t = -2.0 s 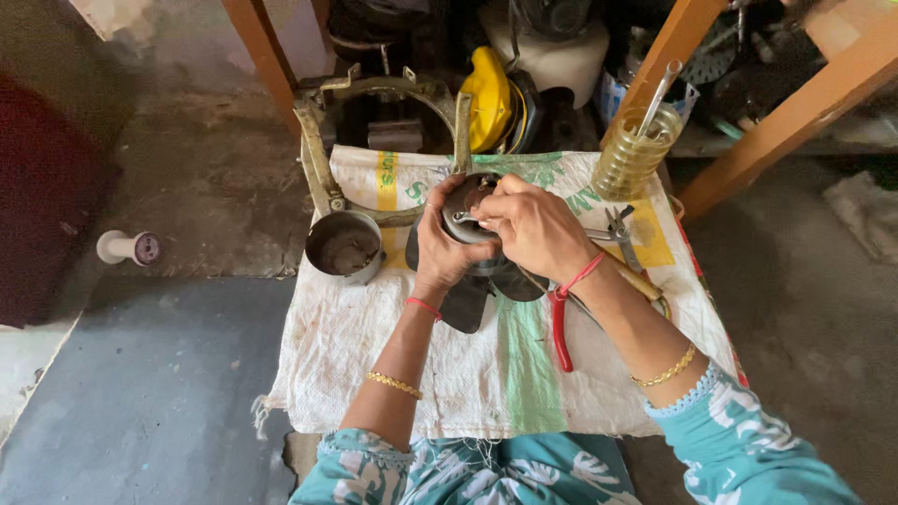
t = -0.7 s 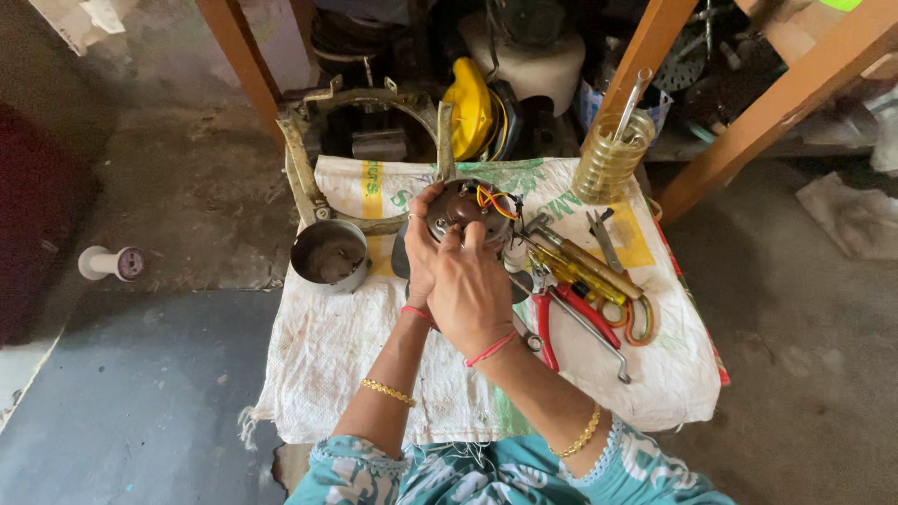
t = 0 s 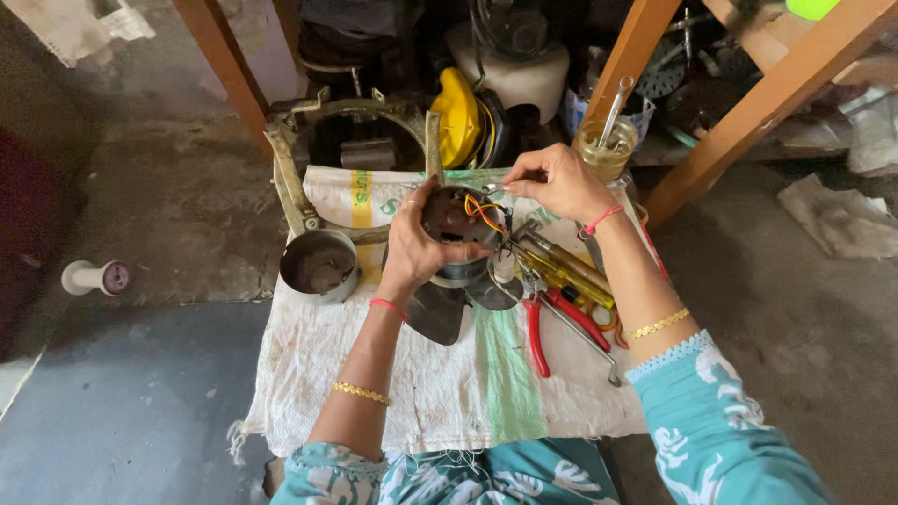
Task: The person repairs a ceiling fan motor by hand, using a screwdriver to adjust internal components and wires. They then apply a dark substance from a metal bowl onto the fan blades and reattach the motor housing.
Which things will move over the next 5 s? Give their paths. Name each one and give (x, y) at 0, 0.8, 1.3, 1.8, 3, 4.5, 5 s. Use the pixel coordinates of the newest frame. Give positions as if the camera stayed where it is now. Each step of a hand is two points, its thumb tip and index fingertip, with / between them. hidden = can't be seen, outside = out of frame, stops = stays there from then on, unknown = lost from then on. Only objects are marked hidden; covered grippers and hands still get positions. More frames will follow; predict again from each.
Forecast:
silver ring wrench: (561, 188) (561, 193) (562, 197) (568, 202) (531, 183) stops
left hand: (484, 252)/(434, 180) (472, 254)/(437, 177) (478, 253)/(431, 175) (480, 251)/(430, 177) (301, 287)/(286, 284) (317, 298)/(286, 277) (321, 291)/(280, 272)
right hand: (508, 190)/(507, 186) (508, 203)/(506, 197) (508, 207)/(511, 200) (508, 205)/(511, 202) (354, 292)/(344, 280) (363, 268)/(356, 253) (366, 293)/(357, 275)

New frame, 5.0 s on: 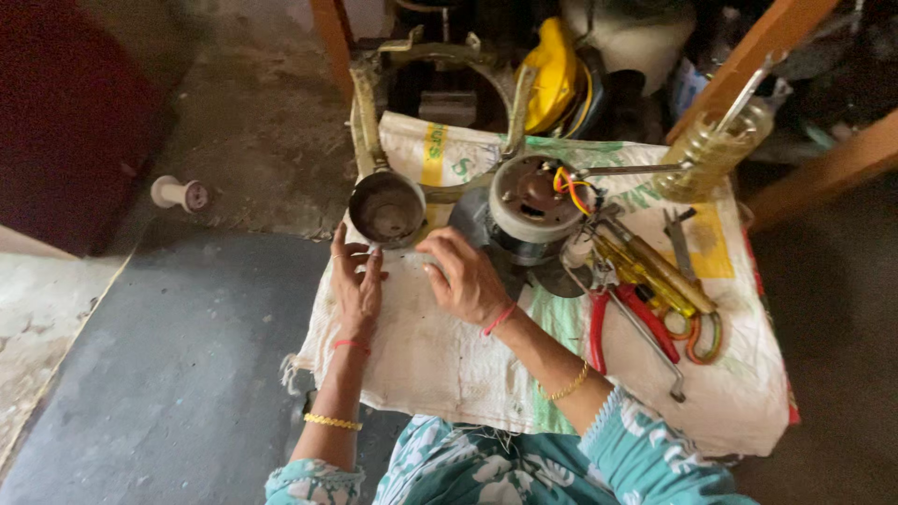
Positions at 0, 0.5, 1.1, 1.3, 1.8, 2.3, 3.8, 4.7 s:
silver ring wrench: (634, 170) (642, 172) (661, 179) (657, 183) (681, 212) (671, 231) (602, 219) (595, 229)
left hand: (377, 249)/(339, 221) (558, 259)/(481, 157) (586, 245)/(531, 149) (580, 233)/(526, 145) (568, 239)/(542, 143) (564, 236)/(534, 142) (555, 231)/(489, 140) (563, 226)/(492, 147)
right hand: (427, 264)/(421, 244) (644, 167)/(654, 152) (604, 176)/(604, 170) (605, 178)/(603, 173) (612, 193)/(611, 189) (606, 193)/(610, 193) (549, 204)/(533, 190) (542, 230)/(526, 198)

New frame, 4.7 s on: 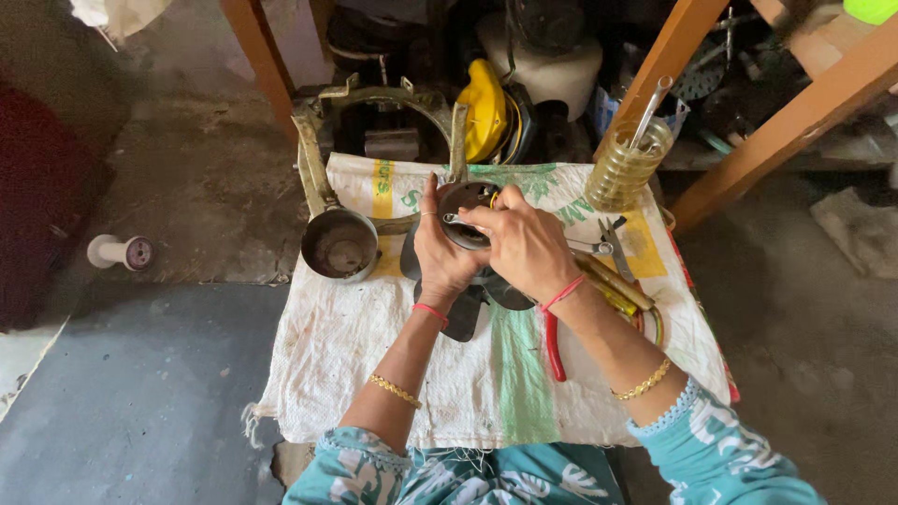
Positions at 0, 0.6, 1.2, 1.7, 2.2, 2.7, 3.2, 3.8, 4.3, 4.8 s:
silver ring wrench: (529, 234) (514, 259) (577, 217) (588, 197) (599, 209) (600, 225) (601, 238) (595, 235) (539, 233) (540, 229)
left hand: (501, 235)/(430, 172) (485, 221)/(419, 170) (515, 249)/(423, 164) (514, 248)/(465, 168) (516, 241)/(459, 162) (510, 244)/(445, 158) (510, 245)/(450, 163) (513, 251)/(438, 150) (512, 262)/(415, 189) (508, 256)/(452, 181)
right hand: (482, 240)/(465, 212) (480, 242)/(466, 214) (539, 198)/(528, 178) (545, 200)/(554, 201) (538, 202)/(557, 205) (543, 209)/(553, 211) (546, 213)/(555, 217) (542, 214)/(553, 220) (495, 227)/(490, 212) (493, 234)/(487, 223)

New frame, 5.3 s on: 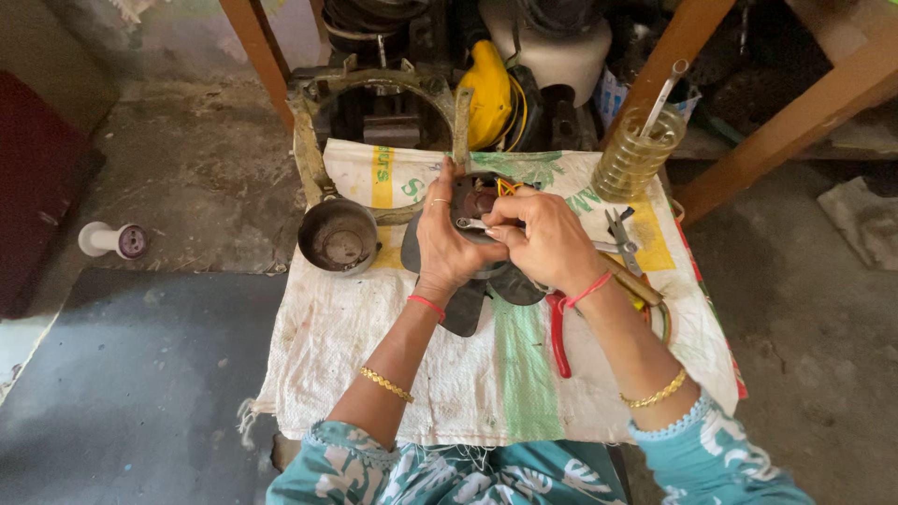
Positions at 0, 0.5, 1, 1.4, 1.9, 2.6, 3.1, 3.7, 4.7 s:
silver ring wrench: (546, 236) (536, 249) (546, 255) (536, 260) (603, 190) (597, 176) (597, 184) (601, 193) (592, 176)
left hand: (509, 238)/(443, 154) (500, 229)/(420, 155) (487, 226)/(426, 152) (495, 223)/(426, 150) (534, 244)/(467, 155) (507, 250)/(493, 173) (511, 245)/(492, 171) (508, 247)/(494, 176) (514, 252)/(436, 148)
right hand: (496, 233)/(491, 221) (490, 230)/(490, 229) (492, 233)/(487, 228) (481, 231)/(483, 231) (550, 189)/(546, 181) (552, 204)/(546, 195) (547, 208)/(546, 198) (551, 211)/(552, 202) (549, 195)/(543, 190)

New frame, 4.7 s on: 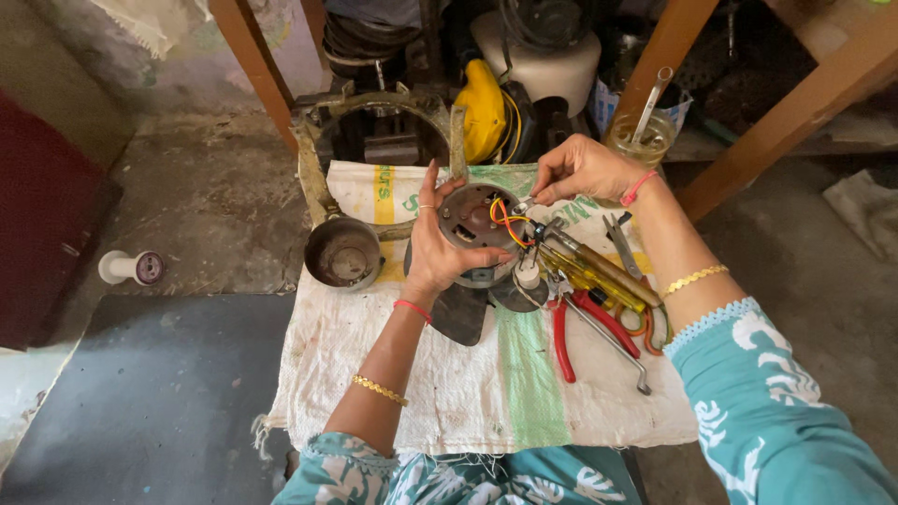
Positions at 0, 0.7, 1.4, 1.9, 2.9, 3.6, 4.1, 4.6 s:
silver ring wrench: (581, 181) (531, 218) (525, 236) (527, 247) (602, 205) (603, 255) (607, 252) (619, 259)
left hand: (507, 257)/(429, 162) (515, 243)/(418, 184) (504, 230)/(412, 190) (495, 232)/(407, 195) (523, 250)/(416, 191) (507, 269)/(450, 203) (493, 273)/(461, 202) (491, 276)/(435, 223)
right hand: (541, 202)/(535, 197) (480, 219)/(480, 211) (484, 234)/(480, 232) (483, 236)/(478, 237) (562, 175)/(559, 170) (568, 254)/(571, 236) (566, 253)/(575, 235) (584, 250)/(584, 228)

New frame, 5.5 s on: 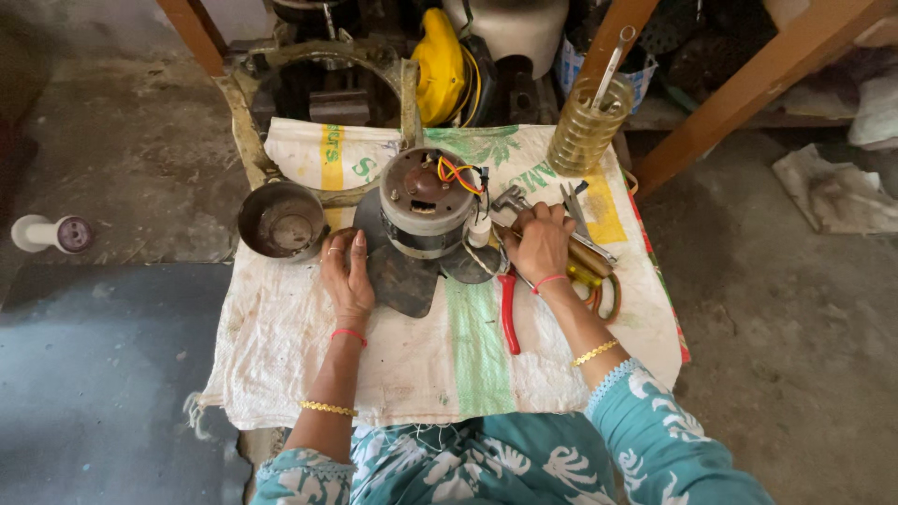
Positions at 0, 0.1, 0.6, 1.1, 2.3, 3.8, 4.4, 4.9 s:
yellow-handled screwdriver: hidden hidden hidden hidden (588, 228) (412, 80) stops
left hand: (359, 234)/(358, 233) (359, 236)/(358, 234) (361, 236)/(359, 239) (362, 236)/(360, 238) (465, 266)/(453, 212) (426, 162)/(432, 152) (426, 162)/(424, 151) (425, 162)/(422, 149)
right hand: (506, 235)/(518, 229) (509, 230)/(519, 227) (535, 225)/(536, 207) (532, 228)/(529, 209) (561, 224)/(556, 210) (367, 46)/outside (384, 58)/outside (392, 47)/outside

